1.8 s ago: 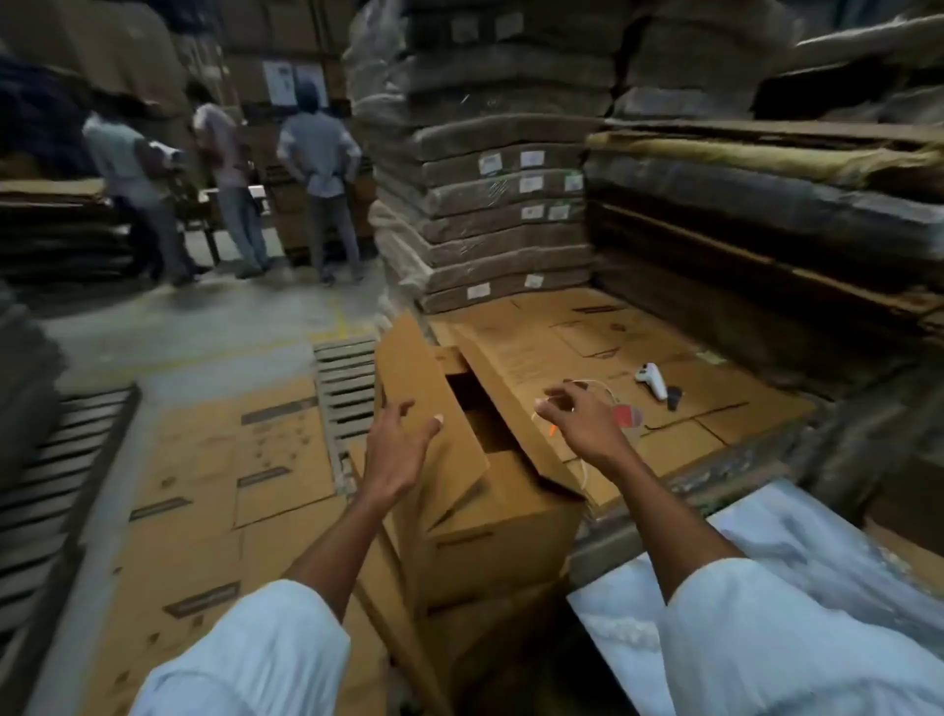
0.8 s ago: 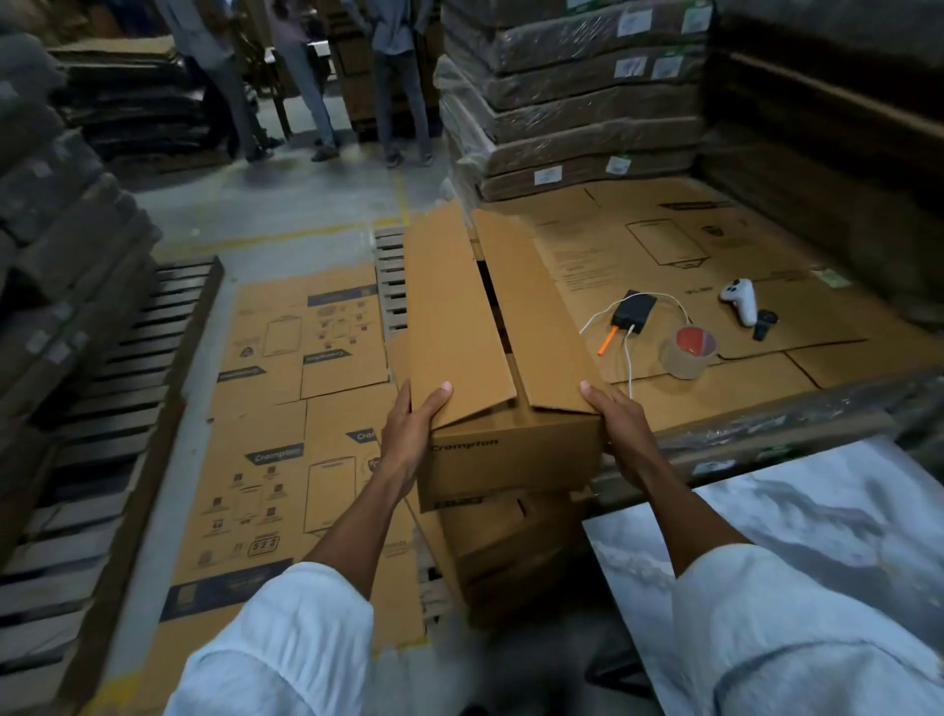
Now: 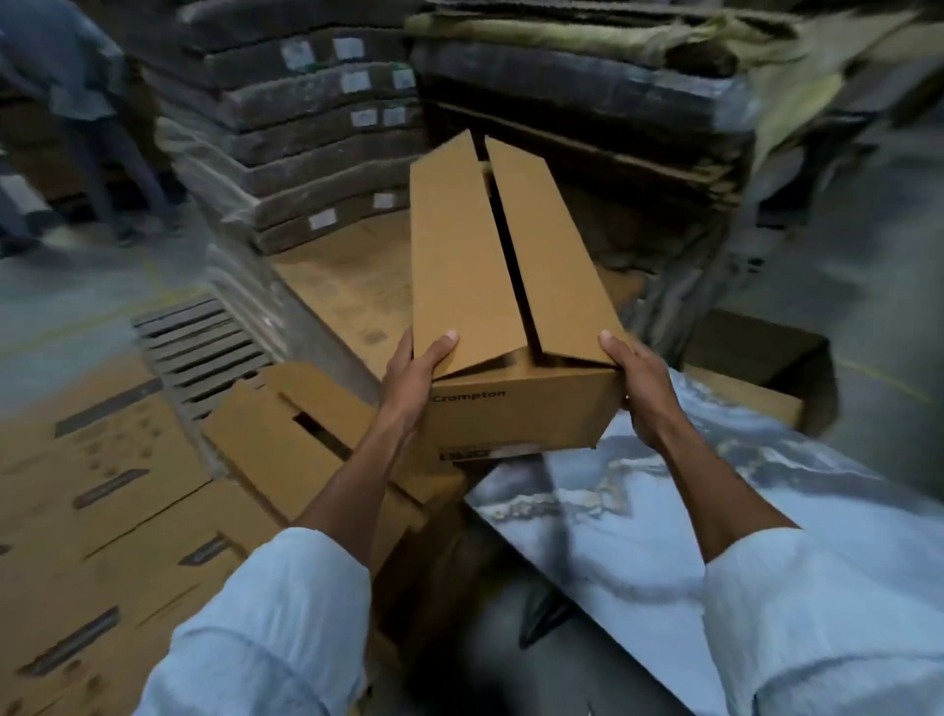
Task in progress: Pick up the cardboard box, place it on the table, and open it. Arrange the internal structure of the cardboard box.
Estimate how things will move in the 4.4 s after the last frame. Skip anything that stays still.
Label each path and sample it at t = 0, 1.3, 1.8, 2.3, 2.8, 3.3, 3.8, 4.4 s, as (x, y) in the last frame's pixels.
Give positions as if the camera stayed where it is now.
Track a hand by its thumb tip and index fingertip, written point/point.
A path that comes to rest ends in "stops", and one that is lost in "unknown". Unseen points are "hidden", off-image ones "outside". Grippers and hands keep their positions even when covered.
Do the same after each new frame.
brown Crompton cardboard box: (509, 295) (879, 558) (922, 595) (917, 589) (886, 590) (936, 600) outside (940, 597)
left hand: (452, 328)/(426, 321) (766, 608)/(752, 520) (750, 561)/(751, 520) (755, 546)/(734, 537) (765, 569)/(740, 538) (776, 586)/(743, 525) (808, 489)/(831, 503) (806, 485)/(815, 452)
right hand: (603, 328)/(600, 333) (894, 690)/(927, 653) outside outside (804, 532)/(817, 554) (892, 647)/(875, 637) (882, 615)/(886, 645) outside

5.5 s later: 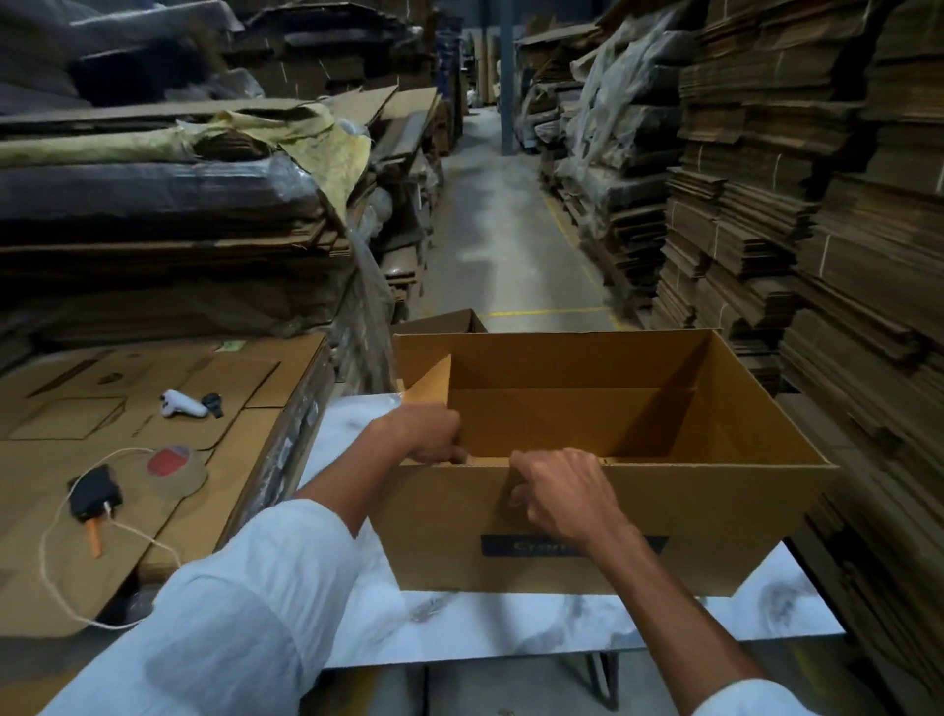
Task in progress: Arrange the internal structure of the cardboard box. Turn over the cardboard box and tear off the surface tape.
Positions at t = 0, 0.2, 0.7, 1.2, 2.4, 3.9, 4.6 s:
brown Crompton cardboard box: (590, 472) (578, 468) (576, 465) (559, 474) (504, 442) (525, 476) (531, 472)
left hand: (468, 455)/(451, 453) (394, 434)/(399, 438) (386, 422)/(399, 406) (369, 521)/(373, 497) (335, 452)/(343, 445) (348, 400)/(326, 387) (394, 420)/(386, 392)
right hand: (508, 482)/(507, 473) (506, 487)/(504, 474) (499, 474)/(512, 454) (847, 527)/(870, 480) (682, 437)/(679, 421) (684, 391)/(686, 375) (476, 425)/(476, 392)

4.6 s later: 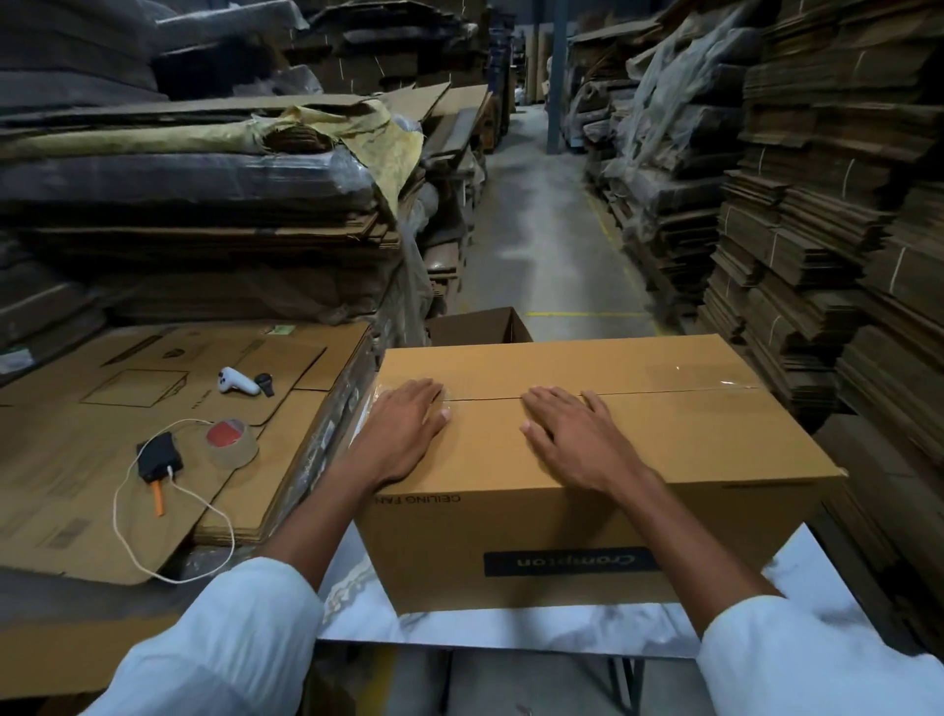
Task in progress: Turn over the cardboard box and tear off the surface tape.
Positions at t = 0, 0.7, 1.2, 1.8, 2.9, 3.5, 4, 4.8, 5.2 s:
brown Crompton cardboard box: (578, 469) (568, 470) (566, 467) (575, 463) (591, 447) (570, 441) (559, 445) stops
left hand: (447, 408)/(439, 381) (443, 389)/(446, 389) (425, 384)/(429, 394) (439, 390)/(445, 397) (424, 396)/(394, 364) (339, 393)/(326, 372) (316, 394)/(309, 385) (318, 425)/(322, 412) (267, 361)/(267, 353)
right hand: (527, 419)/(527, 387) (526, 418)/(526, 388) (526, 414)/(526, 387) (528, 413)/(525, 388) (465, 417)/(454, 391) stops

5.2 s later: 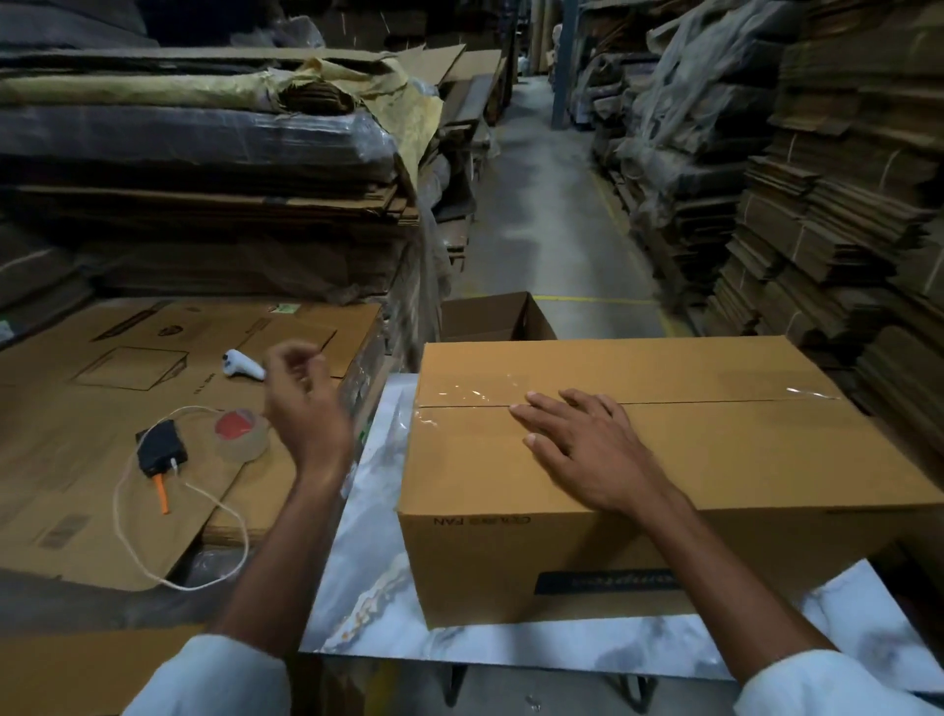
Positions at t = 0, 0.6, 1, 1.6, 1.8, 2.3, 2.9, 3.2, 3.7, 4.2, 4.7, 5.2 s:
brown Crompton cardboard box: (649, 475) (619, 475) (625, 466) (623, 468) (619, 472) (593, 480) (580, 485) (580, 483) (576, 481) (580, 483) (596, 469) (598, 456)
left hand: (313, 362)/(312, 352) (644, 429)/(621, 387) (709, 427)/(680, 378) (710, 425)/(680, 377) (707, 429)/(680, 380) (685, 458)/(662, 408) (712, 451)/(704, 413) (682, 437)/(689, 409) (681, 431)/(685, 409) (661, 436)/(676, 407) (673, 420)/(679, 414) (701, 415)/(694, 407)
right hand: (533, 430)/(518, 399) (763, 393)/(761, 376) (799, 398)/(774, 390) (793, 383)/(768, 385) (801, 395)/(771, 388) (764, 436)/(749, 437) (758, 439)/(738, 435) (772, 442)/(746, 438) (762, 434)/(756, 433) (753, 451)/(738, 440) (781, 454)/(759, 452) (790, 437)/(746, 432)

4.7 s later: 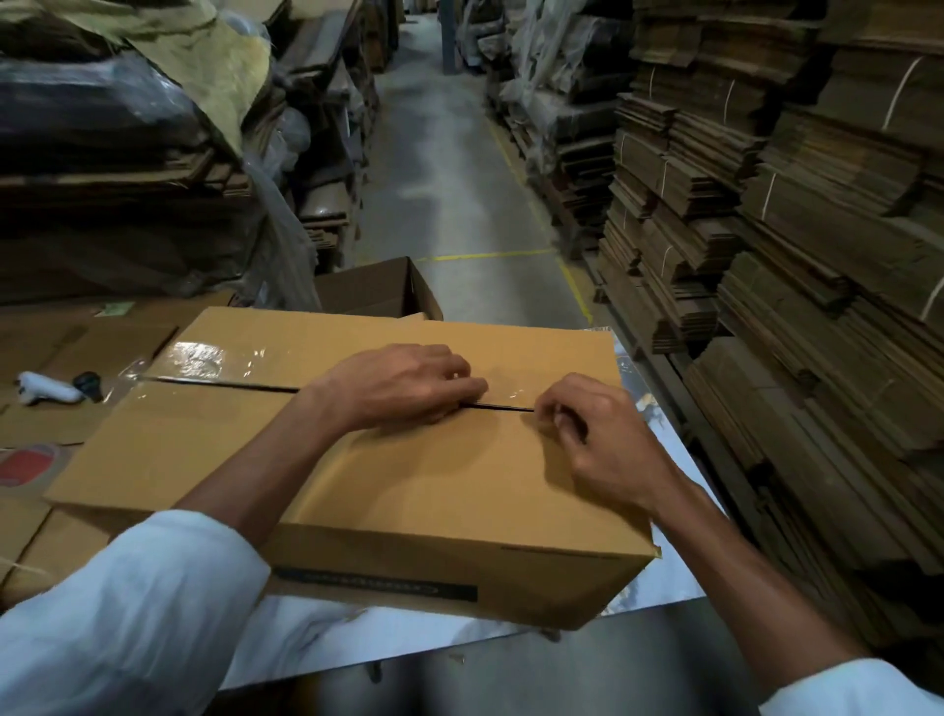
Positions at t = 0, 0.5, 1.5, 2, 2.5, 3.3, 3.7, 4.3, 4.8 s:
brown Crompton cardboard box: (376, 465) (387, 447) (396, 467) (399, 467) (399, 470) (391, 469) (384, 465) stops
left hand: (454, 398)/(471, 387) (486, 386)/(490, 376) (506, 373)/(496, 376) (504, 384)/(497, 376) (516, 390)/(510, 387) (546, 400)/(536, 347) stops
right hand: (564, 415)/(541, 417) (575, 395)/(536, 396) (561, 378)/(561, 378) (583, 373)/(572, 377) (540, 382)/(590, 387) (670, 371)/(674, 391) (740, 370)/(744, 388) (804, 416)/(804, 437) (719, 383)/(713, 381)

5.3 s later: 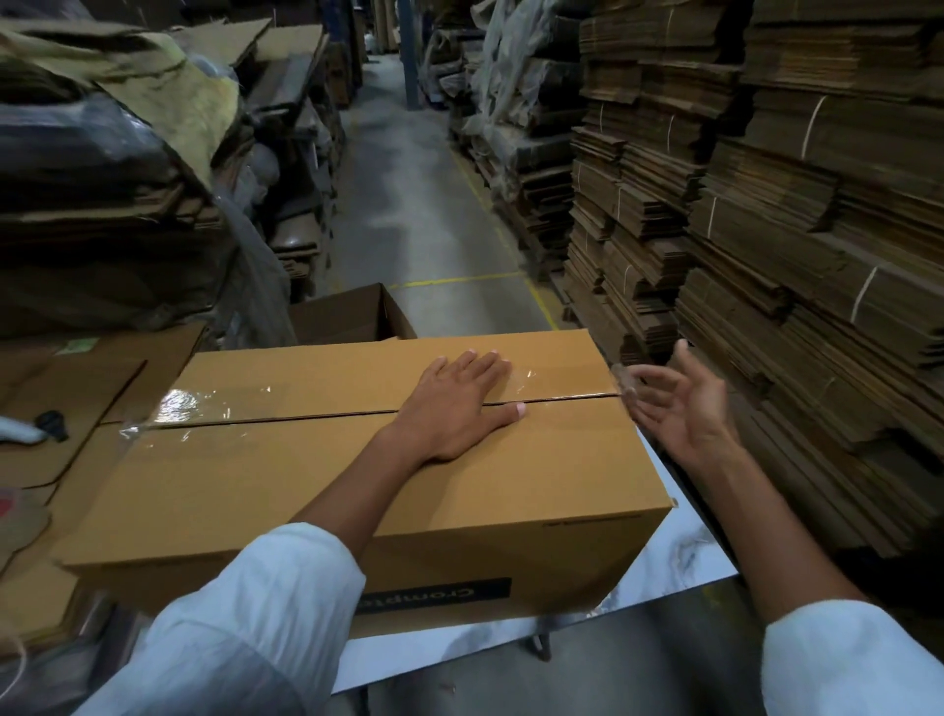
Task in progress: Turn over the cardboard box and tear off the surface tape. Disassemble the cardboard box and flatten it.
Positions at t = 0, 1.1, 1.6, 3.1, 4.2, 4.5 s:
brown Crompton cardboard box: (376, 480) (450, 422) (454, 418) (451, 429) (505, 425) (503, 421)
left hand: (519, 404)/(507, 359) (326, 411)/(312, 371) (390, 454)/(339, 397) (310, 448)/(299, 455) (412, 469)/(370, 543) (508, 559)/(499, 549)
right hand: (677, 345)/(632, 372) (586, 403)/(565, 371) (399, 474)/(427, 437) (409, 490)/(445, 463) (465, 455)/(509, 477) (456, 461)/(502, 480)

